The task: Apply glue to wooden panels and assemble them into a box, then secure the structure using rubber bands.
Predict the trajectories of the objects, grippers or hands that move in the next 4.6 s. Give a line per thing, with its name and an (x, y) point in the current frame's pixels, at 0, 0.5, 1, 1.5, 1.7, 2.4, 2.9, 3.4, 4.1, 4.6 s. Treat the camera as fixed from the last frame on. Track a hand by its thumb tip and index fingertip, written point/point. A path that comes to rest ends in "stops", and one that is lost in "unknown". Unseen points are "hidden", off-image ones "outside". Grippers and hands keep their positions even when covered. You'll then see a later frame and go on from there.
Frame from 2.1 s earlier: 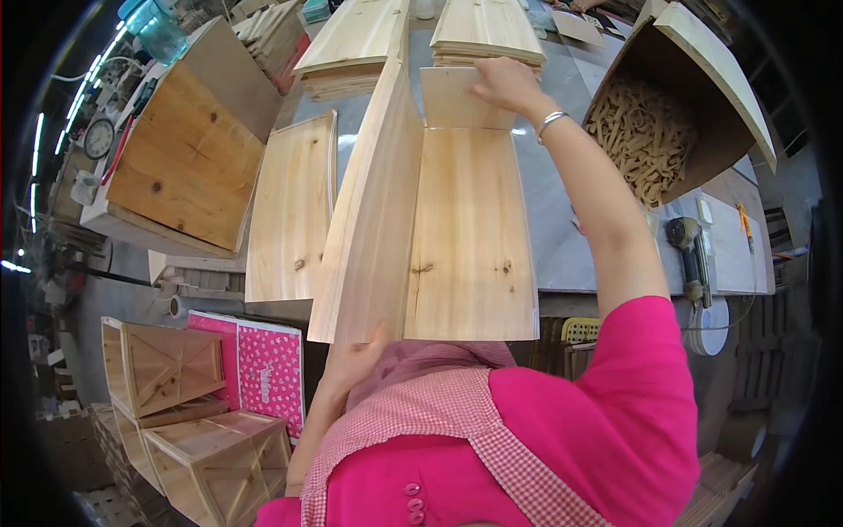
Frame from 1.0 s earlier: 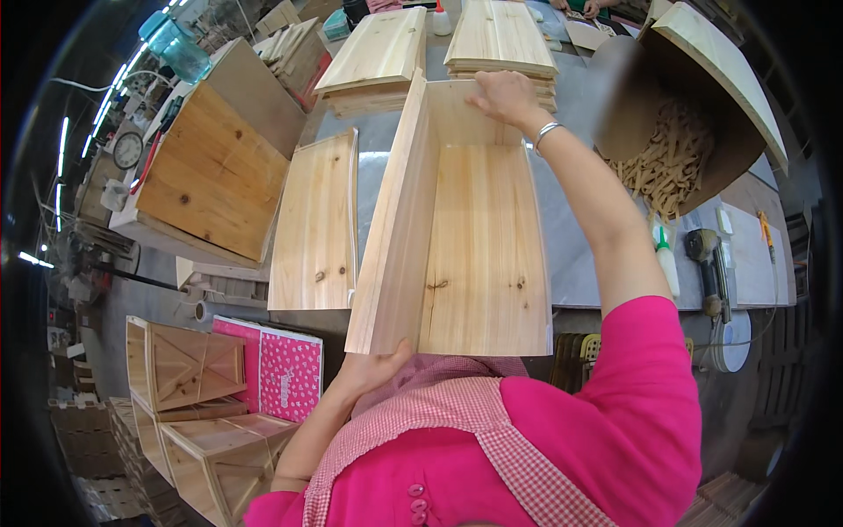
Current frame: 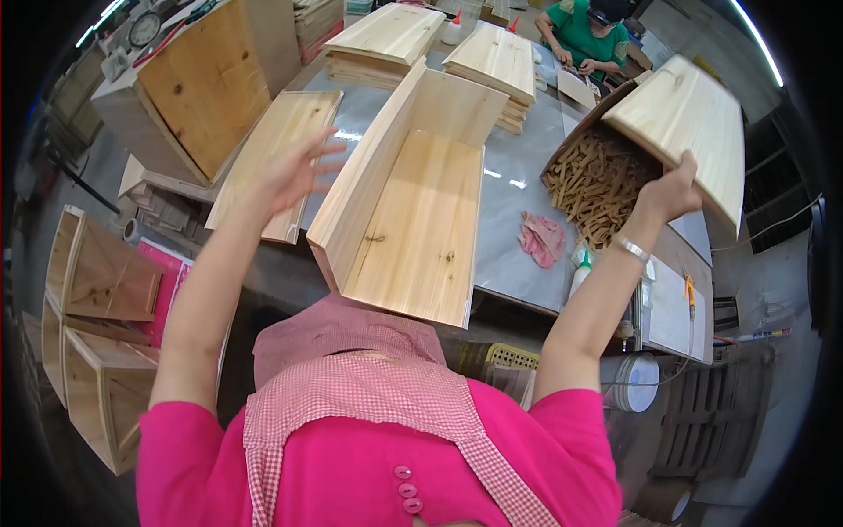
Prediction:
wooden box assembly: (402, 204) (406, 207) (423, 218) (423, 219) (423, 219) (425, 212) (424, 222) (420, 219) (459, 207) (458, 208)
tapered wooden side panel: (685, 129) (548, 232) (522, 218) (515, 221) (510, 221) (510, 214) (508, 222) (507, 226) (523, 215) (514, 212)
framed wooden panel with knots: (274, 152) (274, 152) (274, 152) (274, 152) (274, 152) (274, 152) (274, 152) (274, 152) (267, 166) (253, 160)
left hand: (323, 131)/(339, 132) (417, 54)/(399, 61) (442, 74)/(438, 69) (442, 74)/(434, 74) (435, 75)/(430, 76) (442, 71)/(426, 77) (393, 119)/(406, 132) (389, 133)/(397, 145) (270, 210)/(270, 215) (255, 176)/(261, 165)
right hand: (686, 153)/(688, 155) (543, 301)/(549, 299) (507, 301)/(519, 287) (498, 305)/(507, 291) (494, 308)/(506, 293) (482, 324)/(495, 299) (516, 274)/(526, 263) (515, 277)/(522, 269) (521, 260)/(521, 253) (590, 235)/(586, 225)

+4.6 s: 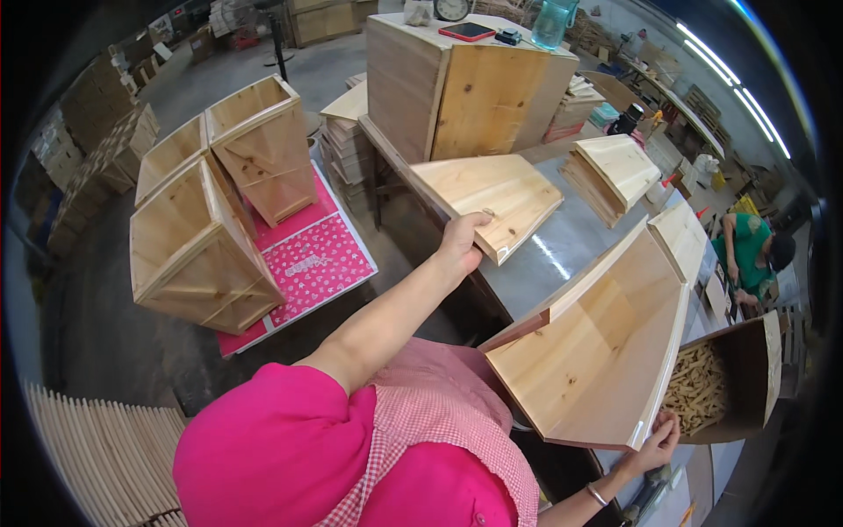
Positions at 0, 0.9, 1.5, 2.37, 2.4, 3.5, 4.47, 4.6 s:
wooden box assembly: (593, 345) (629, 372) (606, 349) (604, 349) (605, 348) (609, 331) (607, 324) (603, 325)
framed wooden panel with knots: (490, 198) (667, 341) (643, 318) (635, 339) (637, 337) (623, 316) (609, 324) (604, 325)
left hand: (489, 213)/(490, 205) (594, 381)/(635, 347) (557, 327)/(583, 286) (544, 322)/(571, 294) (544, 321)/(571, 294) (610, 230)/(604, 223) (614, 272)/(622, 250) (613, 271)/(621, 248)
right hand: (669, 423)/(670, 414) (651, 416)/(660, 389) (632, 391)/(638, 361) (605, 389)/(623, 368) (603, 392)/(623, 369) (679, 384)/(679, 364) (648, 240)/(644, 226) (644, 221)/(637, 212)

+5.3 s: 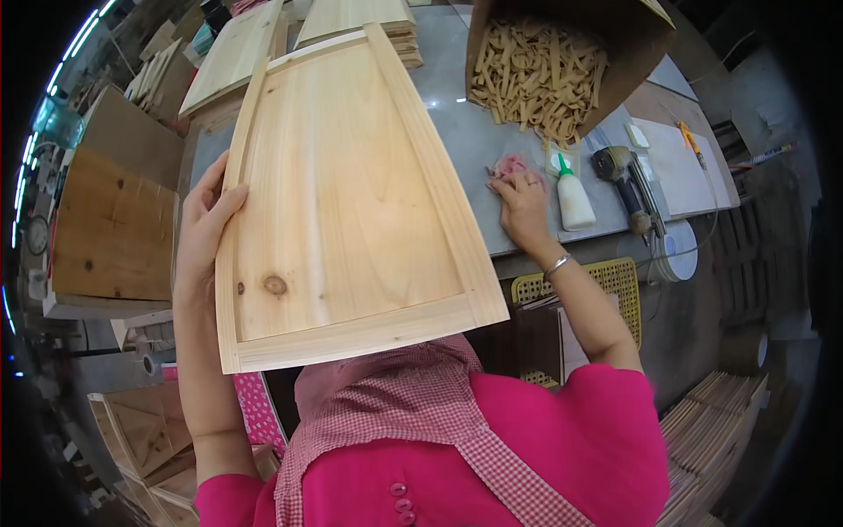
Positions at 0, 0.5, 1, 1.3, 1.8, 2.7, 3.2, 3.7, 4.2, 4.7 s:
wooden box assembly: (345, 204) (339, 196) (339, 195) (342, 196) (348, 238) (348, 238) (348, 238) (348, 238) (319, 198) (255, 268)
framed wooden panel with knots: (345, 204) (339, 194) (338, 196) (339, 193) (318, 213) (318, 213) (318, 213) (318, 213) (318, 178) (305, 194)
tan rubber band: hidden hidden (516, 14) (514, 29) (253, 190) (351, 229) (358, 206) (334, 237) (343, 142) (335, 205)
pink cloth rag: (511, 173) (522, 186) stops
left hand: (245, 188)/(244, 152) (243, 191)/(240, 156) (245, 188)/(244, 152) (248, 187)/(250, 150) (261, 262)/(157, 165) (293, 366)/(280, 361) (290, 325)/(289, 312) (468, 300)/(505, 260) (483, 300)/(490, 272) (276, 366)/(229, 340)
right hand: (497, 195)/(496, 188) (491, 113)/(499, 108) (508, 24)/(509, 27) (505, 35)/(505, 39) (285, 283)/(282, 256) (517, 300)/(526, 302) (461, 243)/(461, 216) (484, 247)/(472, 223) (422, 74)/(430, 72) (376, 158)/(376, 136)

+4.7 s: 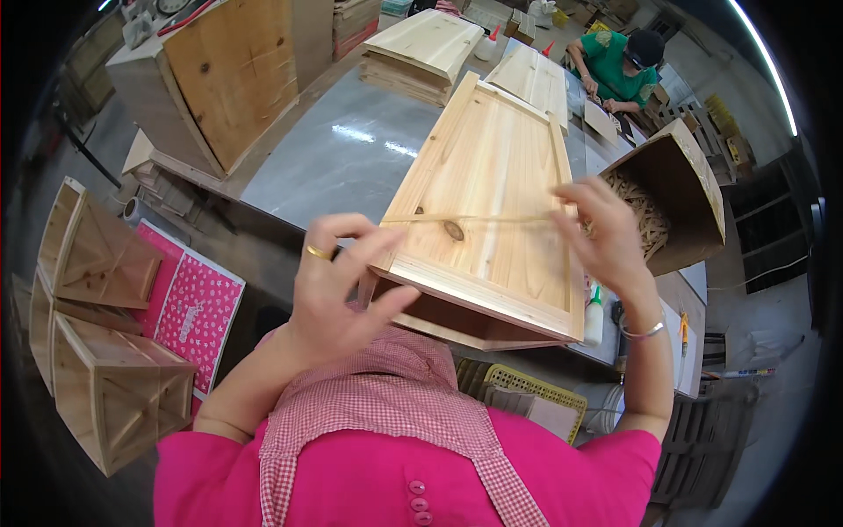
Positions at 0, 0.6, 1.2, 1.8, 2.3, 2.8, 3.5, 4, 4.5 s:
wooden box assembly: (487, 217) (496, 220) (490, 215) (480, 219) (479, 234) stops
framed wooden panel with knots: (490, 198) (496, 209) (495, 215) (497, 212) (491, 204) stops
tan rubber band: (481, 219) (506, 173) stops
tan rubber band: hidden hidden hidden (574, 255) (501, 328) (456, 376) (448, 302) (402, 327) (548, 342)
left hand: (405, 295)/(407, 246) (366, 269)/(378, 227) (338, 264)/(346, 217) (356, 255)/(360, 206) (473, 380)/(496, 352) (425, 389)/(419, 374) (315, 293)/(288, 278) (323, 310)/(339, 297) (304, 271)/(313, 255)
right hand: (558, 216)/(564, 204) (510, 121)/(527, 126) (567, 232)/(568, 235) (586, 264)/(589, 263) (527, 373)/(533, 376) (481, 378)/(476, 367) (623, 350)/(622, 354) (511, 352)/(517, 356) (579, 335)/(580, 323)

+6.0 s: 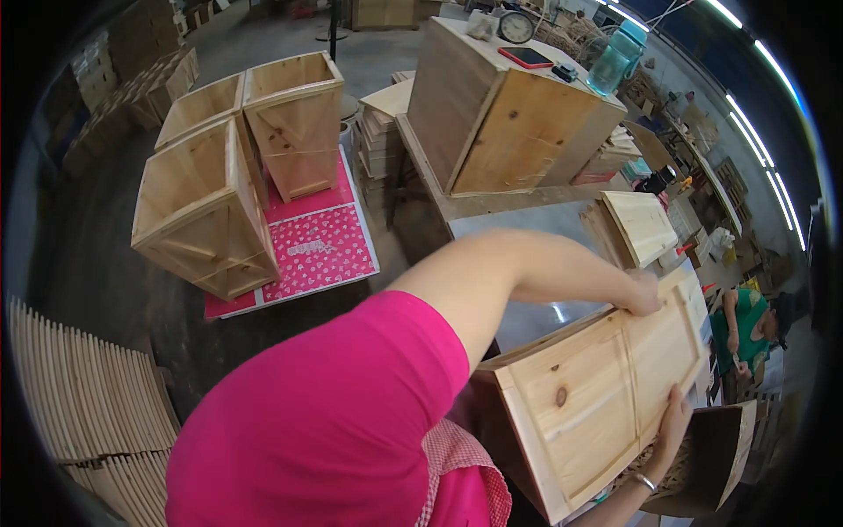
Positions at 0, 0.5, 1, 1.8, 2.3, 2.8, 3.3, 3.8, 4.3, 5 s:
wooden box assembly: (599, 389) (641, 345) (658, 343) (684, 424) (677, 415) (647, 315) (624, 271) (655, 364) (670, 353) (683, 299)
small square plywood panel: hidden hidden hidden hidden hidden hidden hidden (728, 305) (739, 323) (729, 306)
tan rubber band: (631, 382) (631, 382) (631, 382) (558, 347) (598, 382) (599, 373) (599, 373) (599, 373) (599, 373) hidden
pink cloth rag: hidden (591, 483) (591, 483) (591, 483) (591, 483) (598, 479) (633, 384) (586, 471) (591, 480) (591, 480)
left hand: (653, 307)/(641, 298) (672, 296)/(663, 269) (664, 280)/(649, 268) (752, 410)/(774, 386) (741, 410)/(731, 401) (734, 175)/(726, 191) (682, 103)/(684, 122) (735, 395)/(734, 387) (723, 274)/(737, 257) (714, 281)/(727, 262)
right hand: (678, 382)/(663, 395) (685, 402)/(703, 403) (674, 403)/(704, 407) (622, 391)/(602, 388) (679, 384)/(663, 384) (584, 459)/(594, 457) (614, 368)/(621, 365) (598, 464)/(611, 461) (746, 403)/(754, 400) (742, 435)/(737, 431)

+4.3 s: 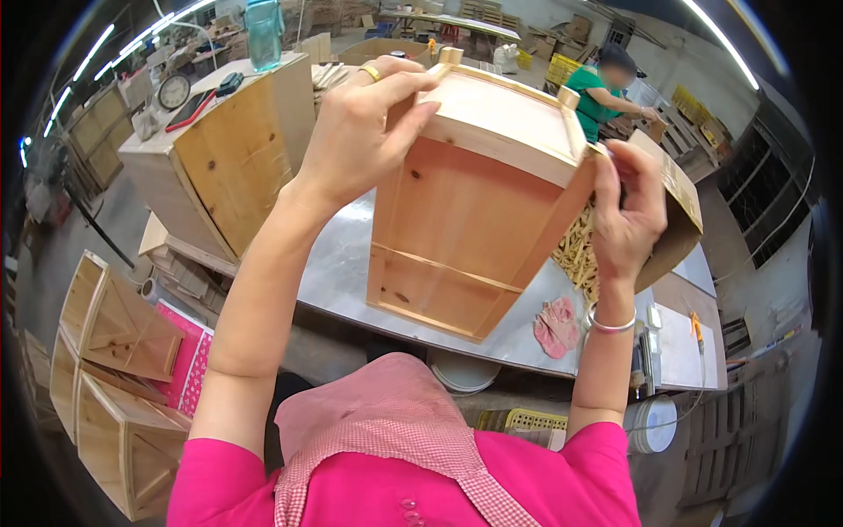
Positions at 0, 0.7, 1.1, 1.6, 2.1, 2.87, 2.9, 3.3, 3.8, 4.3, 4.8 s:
wooden box assembly: (468, 204) (434, 127) (490, 149) (488, 174) (485, 167) (447, 126) (446, 126) (426, 159) (422, 149) (425, 158) (420, 138)
small square plywood panel: (501, 112) (490, 107) (505, 136) (496, 162) (485, 164) (456, 113) (458, 114) (424, 157) (423, 148) (426, 155) (420, 133)
left hand: (430, 99)/(430, 71) (425, 115)/(421, 88) (411, 75)/(414, 81) (455, 66)/(460, 89) (453, 65)/(464, 91) (354, 63)/(372, 82) (349, 68)/(367, 86) (330, 60)/(346, 67) (394, 55)/(397, 83) (398, 55)/(401, 85) (376, 38)/(385, 61)
right hand: (602, 157)/(609, 145) (634, 183)/(624, 186) (622, 177)/(618, 189) (573, 108)/(567, 120) (574, 109)/(568, 126) (569, 131)/(564, 145) (571, 125)/(567, 139) (522, 97)/(521, 118) (521, 97)/(523, 118) (537, 97)/(528, 117) (510, 65)/(508, 88)

